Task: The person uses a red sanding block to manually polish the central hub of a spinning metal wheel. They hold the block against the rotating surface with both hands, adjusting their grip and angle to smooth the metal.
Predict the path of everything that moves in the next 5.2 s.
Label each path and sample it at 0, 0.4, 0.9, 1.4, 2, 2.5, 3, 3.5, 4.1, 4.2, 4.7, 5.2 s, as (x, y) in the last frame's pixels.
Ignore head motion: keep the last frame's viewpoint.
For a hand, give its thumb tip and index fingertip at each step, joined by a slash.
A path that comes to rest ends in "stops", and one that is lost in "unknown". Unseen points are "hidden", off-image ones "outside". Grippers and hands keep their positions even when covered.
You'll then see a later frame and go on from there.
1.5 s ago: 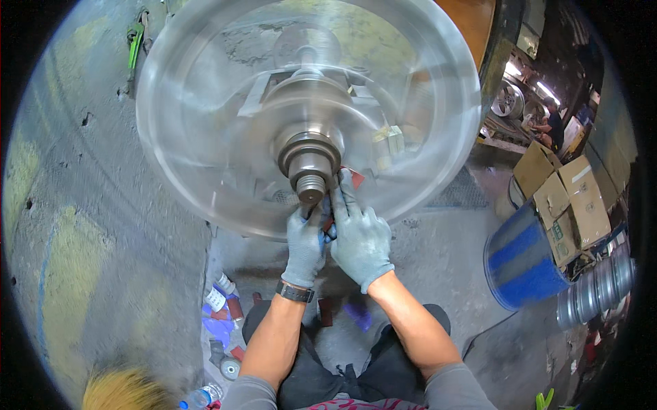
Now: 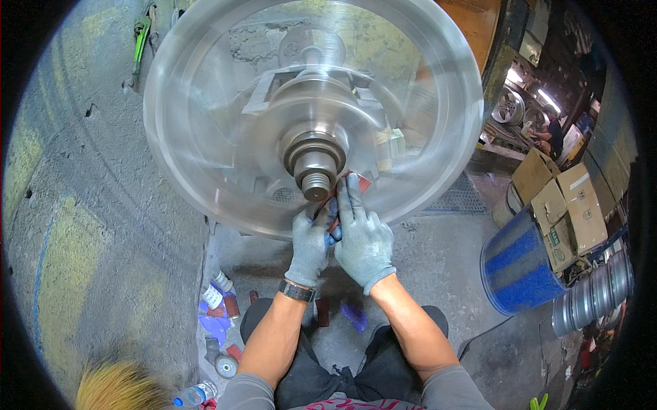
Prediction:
red sanding block: (346, 197) (346, 198) (331, 200) (315, 191) (312, 191) (331, 198) (346, 199) (351, 196) (351, 190) (351, 189) (351, 186) (351, 184)
left hand: (331, 205)/(336, 202) (332, 208)/(336, 203) (318, 218)/(322, 200) (309, 211)/(314, 195) (308, 203)/(312, 182) (315, 213)/(318, 198) (327, 206)/(333, 205) (328, 203)/(335, 204) (327, 201)/(333, 199) (326, 201)/(333, 198) (325, 197)/(332, 198) (327, 194)/(333, 196)
right hand: (347, 228)/(345, 184) (346, 229)/(345, 185) (335, 230)/(340, 185) (319, 226)/(332, 180) (314, 220)/(325, 178) (332, 233)/(335, 189) (342, 235)/(343, 186) (342, 233)/(342, 185) (344, 228)/(341, 191) (344, 227)/(342, 191) (341, 223)/(342, 190) (345, 221)/(344, 182)

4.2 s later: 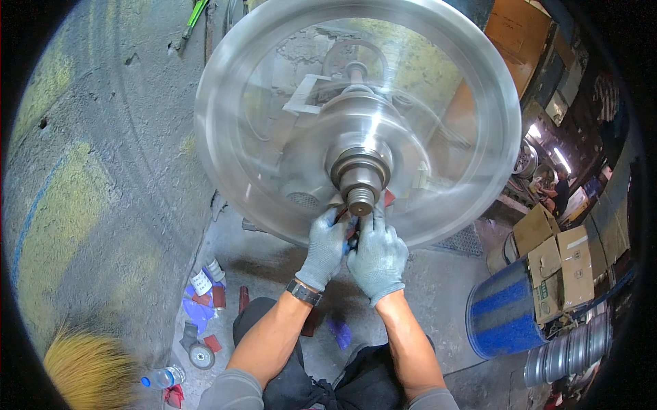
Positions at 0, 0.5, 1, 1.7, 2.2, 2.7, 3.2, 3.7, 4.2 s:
red sanding block: (375, 209) (376, 206) (377, 204) (380, 203) (383, 201) (378, 203) (357, 193) (349, 191) (346, 191)
left hand: (349, 215)/(356, 214) (349, 211)/(355, 213) (354, 208)/(356, 212) (354, 210)/(359, 208) (358, 214)/(359, 209) (353, 210)/(356, 212) (340, 210)/(343, 196) (343, 219)/(345, 201) (336, 219)/(339, 201)
right hand: (359, 243)/(365, 209) (358, 239)/(366, 208) (362, 238)/(370, 200) (366, 237)/(375, 197) (369, 237)/(376, 197) (366, 238)/(374, 199) (356, 233)/(359, 199) (345, 226)/(348, 197) (340, 224)/(341, 198)

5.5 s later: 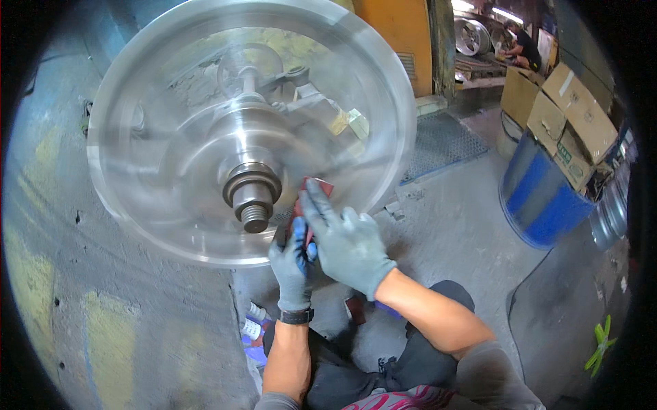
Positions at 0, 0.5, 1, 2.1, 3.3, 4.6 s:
red sanding block: (310, 205) (348, 237) (322, 241) (332, 218) (313, 193) (318, 188)
left hand: (307, 231)/(301, 217) (330, 248)/(322, 229) (321, 241)/(330, 235) (329, 230)/(343, 224) (332, 216)/(312, 192) (307, 200)/(315, 198)
right hand: (327, 239)/(309, 198) (376, 242)/(366, 216) (356, 281)/(344, 271) (345, 209)/(337, 182) (331, 211)/(308, 184) (347, 208)/(310, 182)

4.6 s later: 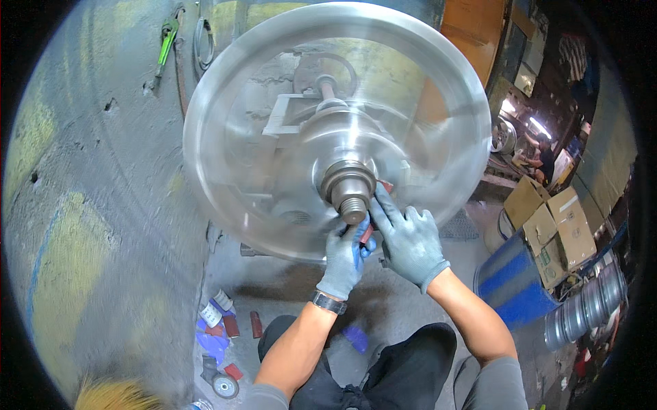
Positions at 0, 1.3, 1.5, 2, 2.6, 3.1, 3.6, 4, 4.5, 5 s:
left hand: (362, 216)/(366, 217) (363, 231)/(367, 216) (355, 216)/(362, 214) (358, 220)/(365, 211) (362, 219)/(368, 215) (368, 226)/(366, 216) (361, 217)/(366, 218) stops

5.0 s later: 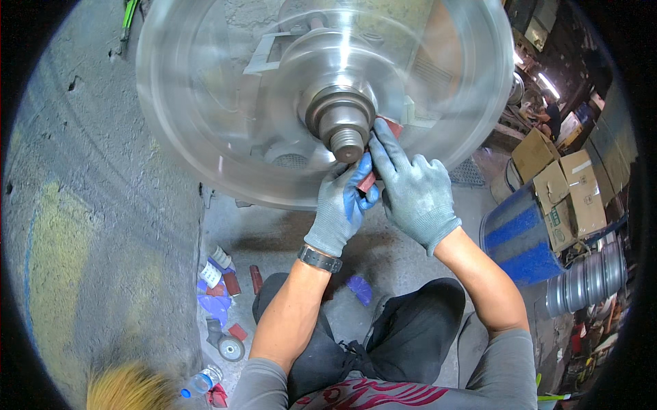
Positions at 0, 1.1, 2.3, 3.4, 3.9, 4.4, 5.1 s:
red sanding block: (378, 156) (379, 158) (375, 154) (368, 154) (369, 156) (375, 163) (401, 216)
left hand: (362, 156)/(370, 154) (373, 162)/(373, 156) (368, 173)/(367, 155) (358, 178)/(363, 152) (359, 173)/(363, 158) (362, 170)/(367, 167) (403, 227)/(398, 218)
right hand: (390, 182)/(376, 137) (394, 184)/(380, 141) (387, 179)/(374, 140) (382, 179)/(372, 145) (382, 184)/(373, 145) (386, 198)/(379, 152) (423, 213)/(417, 208)

